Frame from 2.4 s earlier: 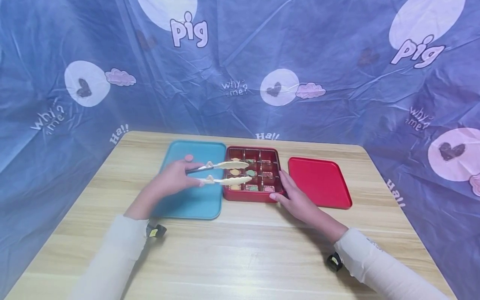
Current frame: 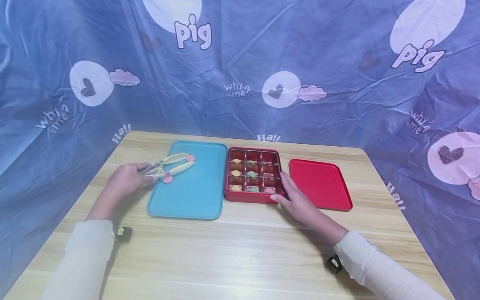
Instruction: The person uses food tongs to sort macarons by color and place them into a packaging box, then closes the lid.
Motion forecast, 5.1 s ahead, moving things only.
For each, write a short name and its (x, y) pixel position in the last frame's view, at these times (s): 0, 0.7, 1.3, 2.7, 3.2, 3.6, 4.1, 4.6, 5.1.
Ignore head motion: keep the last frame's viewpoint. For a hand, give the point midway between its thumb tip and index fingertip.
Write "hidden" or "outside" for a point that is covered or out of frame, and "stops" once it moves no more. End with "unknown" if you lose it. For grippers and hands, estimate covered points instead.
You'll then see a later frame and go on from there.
cream-tipped food tongs: (159, 168) (161, 168) (161, 168) (196, 160) (216, 160) (227, 163) (235, 164) stops
pink macaron: (191, 157) (191, 158) (192, 157) (232, 153) (251, 155) (262, 161) (269, 165) (271, 168) (271, 176)
left hand: (155, 171) (158, 171) (159, 171) (194, 162) (213, 163) (224, 165) (234, 166) stops

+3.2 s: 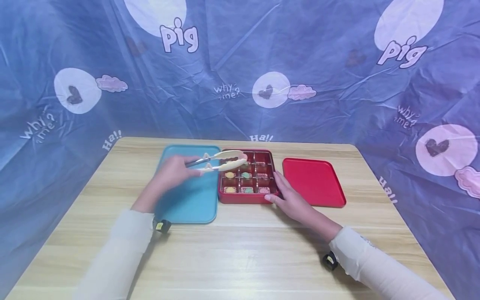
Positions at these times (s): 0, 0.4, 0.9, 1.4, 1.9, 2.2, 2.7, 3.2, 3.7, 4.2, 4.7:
cream-tipped food tongs: (208, 163) (219, 165) (227, 166) (230, 168) (229, 168) (229, 168) (225, 167) (202, 170) (176, 180) (157, 190) (138, 197)
pink macaron: (242, 157) (254, 162) (261, 165) (263, 169) (263, 176) stops
left hand: (205, 166) (216, 167) (226, 168) (229, 168) (228, 168) (227, 168) (223, 169) (199, 172) (173, 182) (154, 192) (135, 199)

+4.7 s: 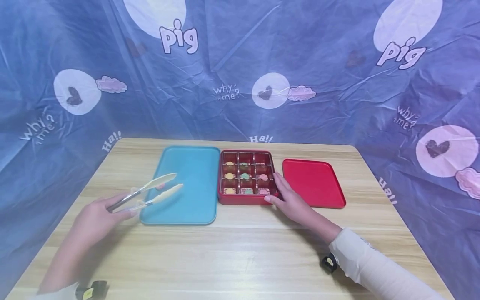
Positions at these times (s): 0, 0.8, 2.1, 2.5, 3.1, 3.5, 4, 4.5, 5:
cream-tipped food tongs: (137, 198) (124, 201) (129, 202) (129, 203) (130, 205) (134, 206) (144, 196) (163, 182) (179, 174)
pink macaron: (161, 186) (161, 186) (166, 187) (167, 188) (169, 190) (172, 191) (182, 184) (202, 175) (216, 168)
left hand: (134, 200) (119, 203) (122, 206) (122, 208) (125, 209) (128, 209) (141, 197) (160, 185) (174, 177)

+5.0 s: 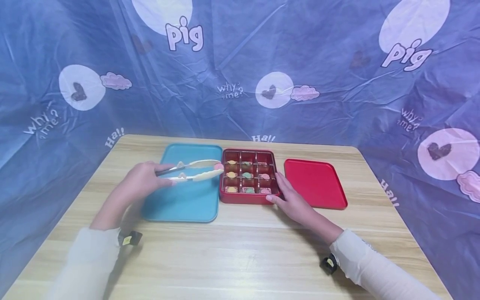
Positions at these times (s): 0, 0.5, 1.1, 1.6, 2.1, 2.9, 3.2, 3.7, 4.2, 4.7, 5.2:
cream-tipped food tongs: (181, 172) (198, 165) (218, 159) (228, 157) (233, 154) (236, 154) (236, 154) (225, 150) (197, 149) (154, 159) (120, 170)
pink macaron: (218, 167) (233, 163) (251, 159) (260, 156) (263, 153) (263, 163) stops
left hand: (177, 174) (195, 167) (216, 161) (228, 156) (233, 153) (236, 154) (236, 153) (224, 150) (196, 150) (152, 159) (116, 172)

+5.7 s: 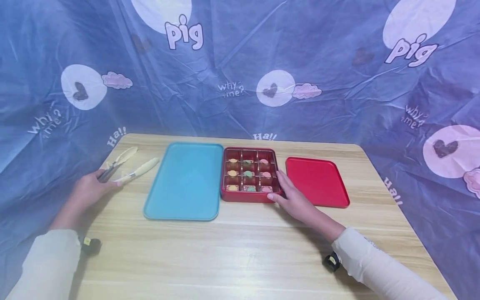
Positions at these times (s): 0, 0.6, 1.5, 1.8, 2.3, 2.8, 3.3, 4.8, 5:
left hand: (113, 176) (111, 177) (185, 165) (214, 170) (264, 181) (299, 194) (308, 204) (304, 197) (305, 196)

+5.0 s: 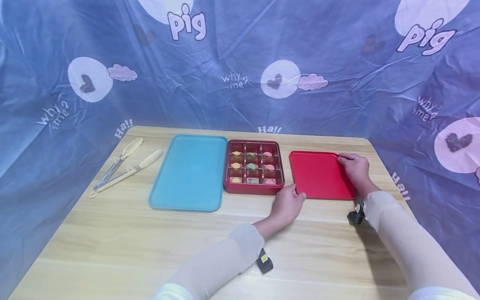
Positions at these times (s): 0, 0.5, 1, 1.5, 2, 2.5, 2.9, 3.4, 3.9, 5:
red square box lid: (322, 175) (323, 175) (326, 174) (325, 172) (326, 174) (325, 173) (320, 173) (305, 169) (284, 164) (268, 157)
left hand: (308, 190) (307, 189) (310, 191) (309, 187) (309, 186) (307, 187) (300, 187) (281, 185) (257, 181) (241, 177)
right hand: (346, 156) (346, 155) (347, 155) (347, 154) (352, 155) (354, 151) (350, 150) (336, 145) (318, 139) (306, 132)

